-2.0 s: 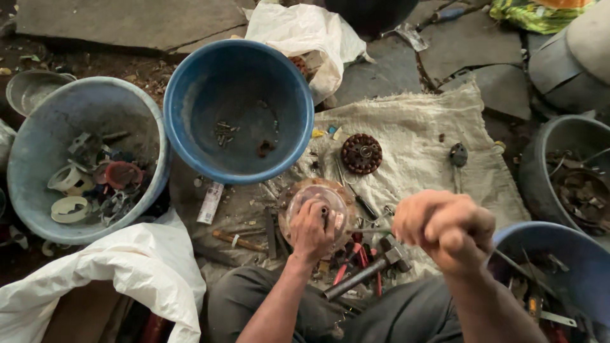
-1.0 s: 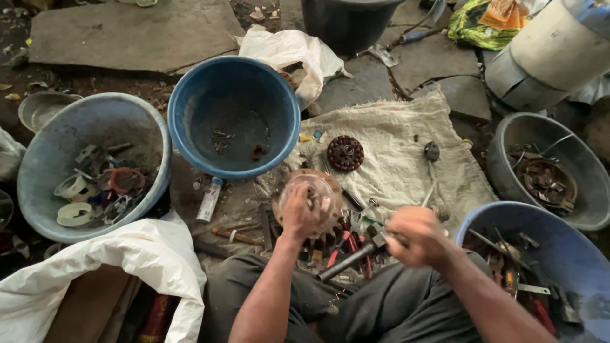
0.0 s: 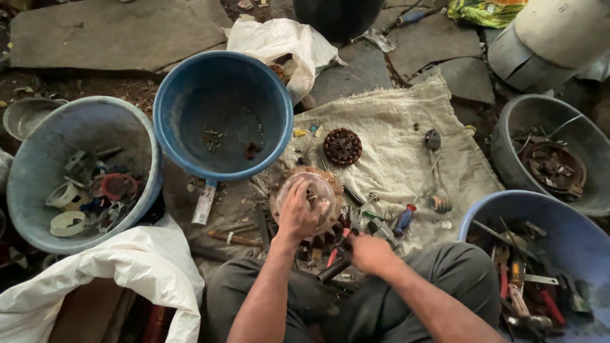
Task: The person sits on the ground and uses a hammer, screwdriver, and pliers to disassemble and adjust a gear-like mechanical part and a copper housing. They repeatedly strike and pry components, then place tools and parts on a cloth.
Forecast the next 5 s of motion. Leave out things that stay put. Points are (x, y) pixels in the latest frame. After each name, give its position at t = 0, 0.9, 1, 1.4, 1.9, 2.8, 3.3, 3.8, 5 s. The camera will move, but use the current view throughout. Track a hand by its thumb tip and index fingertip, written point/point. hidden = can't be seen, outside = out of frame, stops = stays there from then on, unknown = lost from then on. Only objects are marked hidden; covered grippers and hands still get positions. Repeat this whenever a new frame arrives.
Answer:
metal-handled hammer: (356, 252) (378, 246) (384, 239) (358, 238) (353, 236) (371, 230) (374, 221) (389, 224) (367, 227)
round copper-coloured housing with shaft: (307, 200) (305, 199) (307, 198) (300, 196) (299, 196) (313, 201) (308, 204) (303, 203) (314, 214)
left hand: (321, 202)/(309, 179) (314, 189)/(307, 183) (313, 190)/(307, 183) (319, 194)/(311, 187) (314, 197)/(313, 190) (318, 198)/(315, 187) (317, 194)/(314, 186) (315, 196)/(311, 187) (325, 211)/(315, 188)
right hand: (349, 254)/(350, 246) (366, 253)/(367, 252) (372, 257)/(379, 247) (348, 251)/(368, 225) (345, 253)/(364, 225) (358, 251)/(371, 223) (358, 238)/(380, 211) (365, 242)/(392, 219) (357, 248)/(374, 220)

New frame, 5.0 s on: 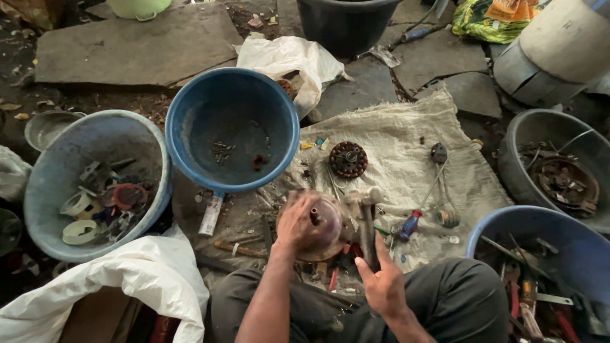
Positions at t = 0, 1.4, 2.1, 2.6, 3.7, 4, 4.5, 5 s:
metal-handled hammer: (369, 238) (364, 250) (364, 262) (358, 271) (358, 271) (358, 271) (378, 277) (382, 281)
round copper-coloured housing with shaft: (316, 225) (301, 224) (306, 220) (305, 220) (308, 223) (309, 220) (308, 218) (315, 224)
long red-handled screwdriver: hidden hidden (344, 222) (344, 222) (344, 222) (344, 222) (344, 222) (357, 235)
red-handled pliers: (346, 256) (346, 256) (346, 256) (346, 256) (346, 256) (346, 256) (356, 253) (365, 255)
left hand: (328, 222)/(318, 199) (314, 217)/(306, 210) (317, 220)/(312, 193) (321, 220)/(311, 193) (318, 214)/(318, 198) (323, 216)/(315, 196) (322, 215)/(317, 195) (327, 219)/(320, 197)
right hand: (359, 260)/(377, 231) (361, 269)/(375, 239) (348, 270)/(351, 254) (364, 209)/(368, 201) (360, 233)/(361, 223) (355, 232)/(352, 218) (378, 235)/(381, 228) (360, 253)/(361, 249)

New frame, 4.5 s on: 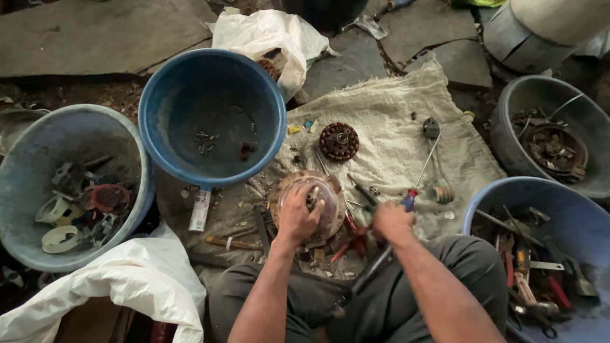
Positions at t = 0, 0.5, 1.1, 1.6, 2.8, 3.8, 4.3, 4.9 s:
round copper-coloured housing with shaft: (307, 207) (314, 213) (320, 211) (309, 220) (307, 212) (307, 208) stops
long red-handled screwdriver: (346, 212) (358, 223) (386, 216) (456, 283) (454, 189) (428, 173) (392, 69) (415, 124)
red-handled pliers: (356, 239) (364, 239) (373, 239) stops
left hand: (321, 203)/(314, 183) (326, 207)/(318, 185) (325, 213)/(315, 179) (313, 212)/(311, 196) (345, 223)/(350, 212) (346, 221)/(347, 214) (346, 218)/(346, 210) (329, 206)/(318, 195)
right hand: (377, 219)/(380, 211) (360, 237)/(360, 233) (369, 209)/(380, 224) (448, 241)/(454, 225) (397, 190)/(375, 204) (403, 170)/(394, 180) (381, 170)/(377, 181) (377, 171)/(373, 180)

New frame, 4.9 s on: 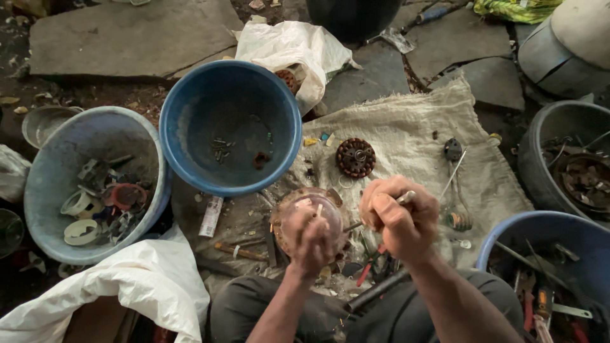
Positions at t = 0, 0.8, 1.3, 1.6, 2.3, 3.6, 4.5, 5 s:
long red-handled screwdriver: (376, 215) (380, 205) (402, 220) (397, 215) (383, 218) (421, 276) (428, 268) (414, 273)
left hand: (333, 225)/(323, 213) (323, 213)/(317, 207) (325, 215)/(317, 207) (324, 213)/(316, 207) (324, 217)/(319, 208) (316, 236)/(295, 212) (379, 298)/(367, 296) (367, 302)/(358, 299)
right hand: (380, 201)/(375, 210) (387, 199)/(389, 205) (444, 205)/(455, 190) (490, 207)/(441, 207) (469, 212)/(429, 223) (452, 243)/(441, 251) (506, 222)/(474, 234) (496, 218)/(466, 234)

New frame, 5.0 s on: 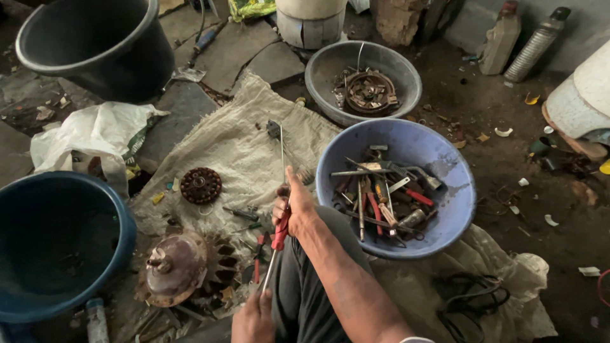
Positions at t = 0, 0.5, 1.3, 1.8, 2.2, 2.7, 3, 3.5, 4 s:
long red-handled screwdriver: (277, 244) (271, 245) (263, 262) (259, 256) (245, 262) (258, 242) (265, 231) (243, 223) (164, 191)
left hand: (265, 292)/(265, 295) (261, 293)/(264, 302) (249, 313)/(250, 319) (239, 308)/(231, 309) (230, 317)/(226, 320) (230, 293)/(226, 294) (233, 299)/(229, 297) (240, 281)/(243, 282) (190, 235)/(187, 224)
right hand: (291, 166)/(282, 191) (264, 200)/(268, 218) (268, 195)/(270, 214) (270, 200)/(266, 209) (251, 225)/(251, 213) (270, 211)/(273, 195) (283, 199)/(285, 189) (239, 172)/(228, 198) (107, 169)/(118, 179)

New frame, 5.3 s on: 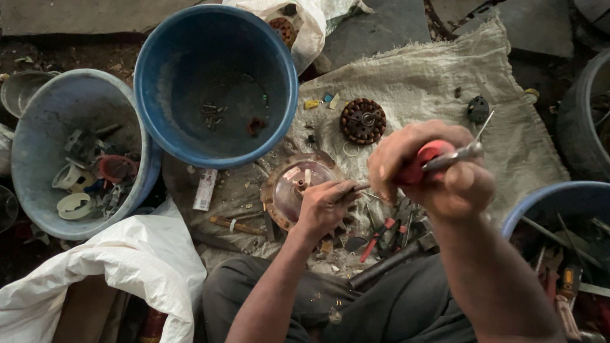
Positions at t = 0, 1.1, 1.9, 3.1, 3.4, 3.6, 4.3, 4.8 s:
round copper-coloured housing with shaft: (302, 193) (309, 194) (308, 193) (312, 195) (311, 192) (312, 196) stops
long red-handled screwdriver: (405, 174) (419, 181) (386, 181) (395, 178) (397, 174) (384, 184) (398, 189) (403, 187)
left hand: (356, 194)/(357, 183) (324, 184)/(318, 168) (323, 184)/(319, 169) (325, 184)/(320, 171) (328, 187)/(321, 171) stops
right hand: (455, 174)/(393, 172) (507, 181)/(433, 183) (446, 180)/(395, 173) (466, 175)/(445, 157) (448, 172)/(427, 157) (440, 191)/(415, 185) (507, 171)/(438, 174) (517, 167)/(447, 192)

